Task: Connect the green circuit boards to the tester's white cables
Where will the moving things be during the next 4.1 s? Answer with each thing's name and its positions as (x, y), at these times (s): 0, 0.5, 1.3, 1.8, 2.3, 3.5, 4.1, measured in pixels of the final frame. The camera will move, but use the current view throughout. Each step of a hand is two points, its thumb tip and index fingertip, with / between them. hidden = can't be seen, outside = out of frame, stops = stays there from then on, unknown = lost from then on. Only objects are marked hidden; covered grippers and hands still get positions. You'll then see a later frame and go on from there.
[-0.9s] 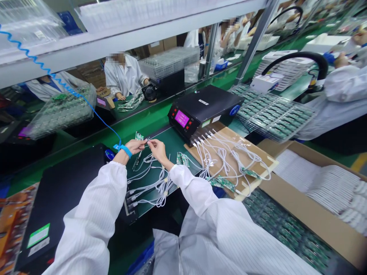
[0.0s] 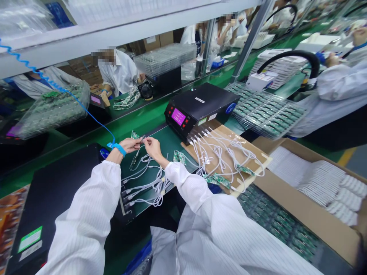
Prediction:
green circuit board: (140, 140) (126, 141) (130, 148) (131, 146) (131, 146) (131, 146) hidden
green circuit board: (135, 136) (121, 133) (125, 137) (129, 135) (132, 134) stops
green circuit board: (134, 134) (117, 129) (119, 131) (121, 129) stops
white tester cable: (143, 165) (141, 168) (141, 165) (137, 170) stops
left hand: (145, 139)/(138, 137) (123, 132)/(123, 131) (128, 133)/(127, 131) (130, 132)/(129, 129) (134, 132)/(132, 131) (137, 133)/(131, 133) (137, 133)/(130, 133)
right hand: (144, 139)/(142, 140) (129, 144)/(129, 145) (135, 149)/(135, 148) (155, 159)/(154, 158) (153, 157)/(153, 158) (145, 160)/(148, 158) (146, 159)/(147, 157)

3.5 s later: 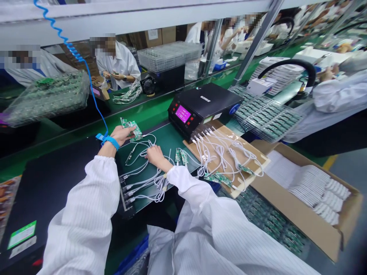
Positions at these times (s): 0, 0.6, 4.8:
green circuit board: (136, 131) (135, 131) (143, 136)
right hand: (146, 156)/(148, 154) (146, 155)/(147, 154) (151, 139)/(151, 141)

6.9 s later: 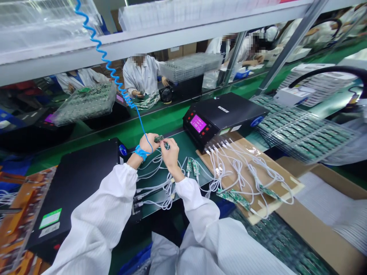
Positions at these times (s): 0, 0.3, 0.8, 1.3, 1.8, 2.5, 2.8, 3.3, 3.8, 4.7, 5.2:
green circuit board: (163, 142) (169, 150) (164, 147) (155, 157) stops
green circuit board: (158, 139) (158, 140) (157, 141) (146, 149) (147, 148) (160, 140) (164, 148) (165, 148) (165, 149) (162, 149) (154, 167)
left hand: (160, 142)/(158, 144) (163, 142)/(157, 145) (162, 147)/(156, 147) (153, 160)/(146, 157) (157, 152)/(147, 152) (167, 140)/(167, 139) (170, 145)/(167, 145) (170, 146)/(167, 146) (169, 146)/(167, 147) (167, 154)/(164, 151) (165, 169)/(157, 164)
right hand: (161, 140)/(159, 142) (166, 152)/(167, 146) (166, 151)/(166, 152) (165, 164)/(164, 157) (184, 162)/(183, 162) (166, 170)/(163, 169) (169, 165)/(168, 166) (173, 162)/(170, 165) (174, 162)/(170, 164) (171, 162)/(167, 164) (175, 175)/(171, 168)

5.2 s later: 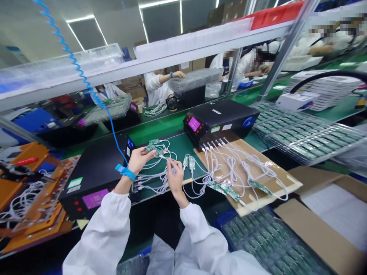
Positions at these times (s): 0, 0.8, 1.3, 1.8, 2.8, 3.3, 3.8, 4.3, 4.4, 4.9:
green circuit board: (151, 150) (147, 161) (148, 164) (148, 166) (154, 161) (160, 157) (159, 159) (154, 162) stops
left hand: (158, 151)/(155, 151) (154, 160)/(153, 161) (156, 161)/(156, 161) (153, 164)/(155, 163) (156, 162)/(153, 164) (152, 188)/(148, 180) (135, 194)/(115, 188) (134, 157)/(129, 153) (135, 154)/(126, 150) (139, 161)/(128, 153)
right hand: (169, 162)/(167, 157) (152, 164)/(149, 161) (153, 164)/(150, 163) (151, 163)/(147, 162) (164, 160)/(161, 161) (166, 159)/(166, 160) (165, 161)/(166, 162) (161, 168)/(161, 168) (163, 199)/(163, 201) (183, 212)/(187, 203)

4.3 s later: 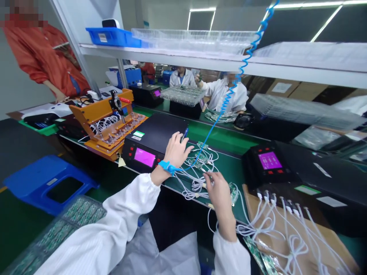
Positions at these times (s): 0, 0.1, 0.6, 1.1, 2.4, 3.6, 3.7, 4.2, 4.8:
small wooden stick: (216, 208) (216, 208) (216, 208) (216, 208) (216, 208) (215, 206) (214, 207) (222, 201) (264, 153)
left hand: (191, 147)/(188, 140) (191, 145)/(184, 136) (188, 152)/(183, 140) (187, 151)/(183, 141) (199, 148)/(194, 139) (212, 182)/(210, 179) (211, 183)/(209, 179) (191, 154)/(189, 150) (183, 144)/(181, 142)
right hand: (204, 174)/(202, 174) (190, 203)/(186, 204) (185, 225)/(192, 221) unknown

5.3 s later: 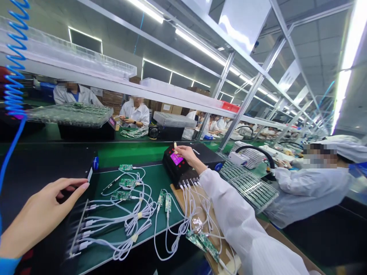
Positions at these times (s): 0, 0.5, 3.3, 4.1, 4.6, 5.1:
left hand: (86, 185)/(87, 184) (89, 185)/(90, 183) (87, 187)/(85, 182) (162, 193)/(160, 188) (176, 186)/(178, 185) (176, 185)/(177, 186)
right hand: (173, 148)/(174, 149) (182, 147)/(183, 146) (164, 194)/(166, 195) (169, 184)/(168, 187) (173, 187)/(173, 193) (173, 188)/(173, 194)

